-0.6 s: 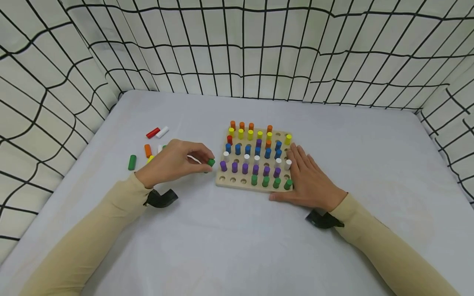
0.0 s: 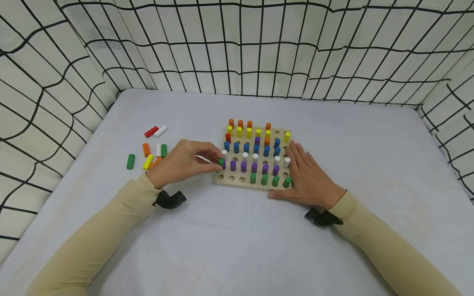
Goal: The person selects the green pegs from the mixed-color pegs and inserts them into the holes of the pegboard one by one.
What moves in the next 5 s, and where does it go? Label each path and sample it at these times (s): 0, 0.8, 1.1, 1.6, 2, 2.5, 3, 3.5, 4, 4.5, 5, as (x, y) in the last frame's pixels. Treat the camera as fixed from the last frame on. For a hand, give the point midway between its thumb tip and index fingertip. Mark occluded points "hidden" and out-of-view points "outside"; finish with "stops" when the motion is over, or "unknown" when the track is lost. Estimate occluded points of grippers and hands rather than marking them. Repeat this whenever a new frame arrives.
green peg: (220, 164) (232, 171) (236, 173) (241, 175) stops
left hand: (212, 166) (225, 173) (229, 174) (233, 176) (234, 177) (234, 177) (226, 174) (205, 161) (183, 147) (160, 142) (137, 143)

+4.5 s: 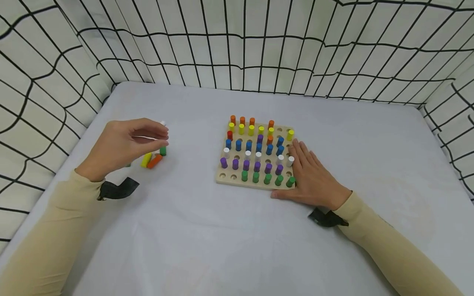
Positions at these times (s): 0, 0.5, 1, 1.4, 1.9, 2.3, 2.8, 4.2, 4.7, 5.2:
green peg: (129, 164) (129, 164) (129, 164) (130, 159) (131, 164) (132, 160) (146, 149) (209, 143) (219, 148) (224, 152)
left hand: (159, 140) (135, 141) (128, 147) (128, 153) (129, 159) (128, 157) (141, 146) (199, 143) (209, 149) (213, 153)

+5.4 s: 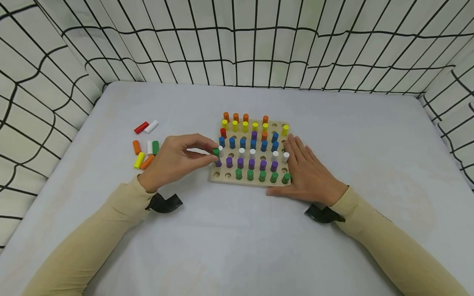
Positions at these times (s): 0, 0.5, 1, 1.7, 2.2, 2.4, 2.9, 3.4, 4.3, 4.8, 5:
green peg: (216, 154) (220, 157) (224, 163) (227, 170) stops
left hand: (207, 154) (211, 159) (215, 164) (219, 170) (220, 172) (220, 172) (219, 173) (212, 168) (180, 151) (165, 142) (161, 141)

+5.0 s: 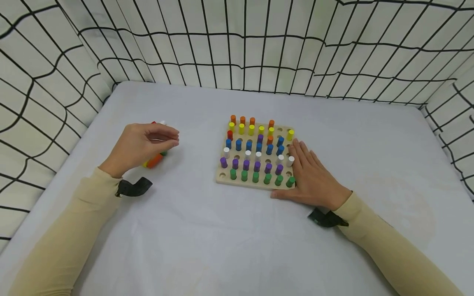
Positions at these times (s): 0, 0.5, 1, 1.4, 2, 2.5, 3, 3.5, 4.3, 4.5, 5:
green peg: (164, 153) (164, 153) (164, 153) (164, 153) (167, 149) (169, 149) (171, 151) (174, 152) (176, 150) (177, 150) (185, 149)
left hand: (170, 140) (156, 139) (156, 140) (156, 140) (161, 143) (164, 144) (166, 147) (169, 149) (171, 151) (172, 150) (179, 148)

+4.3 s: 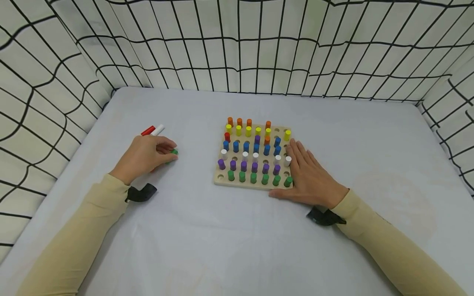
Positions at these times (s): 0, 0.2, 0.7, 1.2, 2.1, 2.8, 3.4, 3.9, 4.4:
green peg: (173, 153) (175, 153) (182, 151) (186, 152) (203, 155) (211, 164) (216, 171) (219, 174) (219, 174)
left hand: (169, 155) (171, 153) (176, 151) (179, 152) (196, 157) (204, 164) (208, 172) stops

